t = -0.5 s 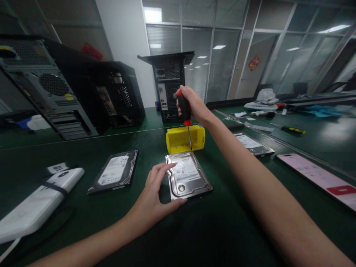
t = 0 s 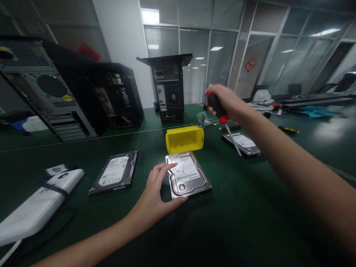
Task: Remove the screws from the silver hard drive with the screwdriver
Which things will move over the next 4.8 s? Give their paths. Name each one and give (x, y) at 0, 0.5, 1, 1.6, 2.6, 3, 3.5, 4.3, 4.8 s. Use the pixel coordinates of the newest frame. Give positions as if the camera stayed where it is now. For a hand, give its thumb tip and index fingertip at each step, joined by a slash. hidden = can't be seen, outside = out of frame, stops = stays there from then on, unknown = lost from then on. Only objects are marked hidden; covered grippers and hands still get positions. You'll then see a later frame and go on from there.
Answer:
red and black screwdriver: (224, 120) (220, 166) stops
right hand: (210, 88)/(207, 97) (200, 149)/(199, 150) (190, 152)/(190, 151) (186, 146)/(187, 146) (172, 149)/(172, 144) (181, 146)/(179, 145) (190, 150)/(190, 151) (192, 151)/(190, 154) (192, 151)/(192, 154)

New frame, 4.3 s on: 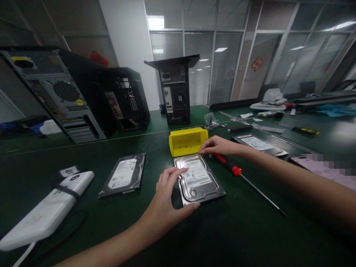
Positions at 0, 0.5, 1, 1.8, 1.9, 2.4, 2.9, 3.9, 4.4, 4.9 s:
right hand: (201, 153)/(199, 156) (202, 154)/(201, 157) (208, 155)/(205, 156) (206, 153)/(203, 154) (204, 152)/(201, 153) (202, 153)/(198, 154) (203, 154)/(197, 153) (208, 156)/(197, 152) stops

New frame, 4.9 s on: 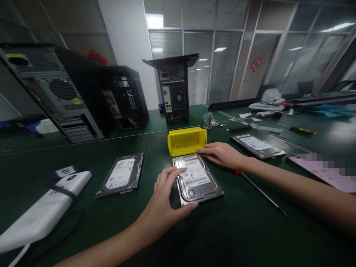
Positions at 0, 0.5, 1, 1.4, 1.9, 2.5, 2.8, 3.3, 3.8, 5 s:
red and black screwdriver: (239, 171) (239, 171) (239, 171) (239, 171) (239, 171) (245, 169) (220, 114) (209, 115) (203, 120) (204, 121)
right hand: (206, 156)/(196, 152) (206, 156)/(197, 154) (206, 156)/(197, 152) (206, 156)/(197, 153) (207, 155)/(198, 151) (221, 153)/(223, 149) (221, 75)/(217, 76) (209, 66)/(204, 86) (201, 75)/(196, 93) (195, 80)/(191, 96)

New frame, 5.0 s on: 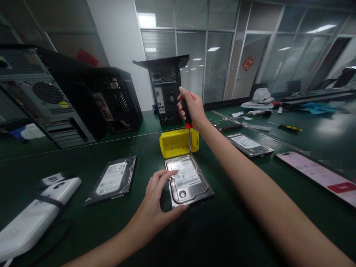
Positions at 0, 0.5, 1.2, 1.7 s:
right hand: (182, 84)/(180, 99) (181, 84)/(180, 100) (177, 85)/(177, 101) (175, 91)/(177, 102)

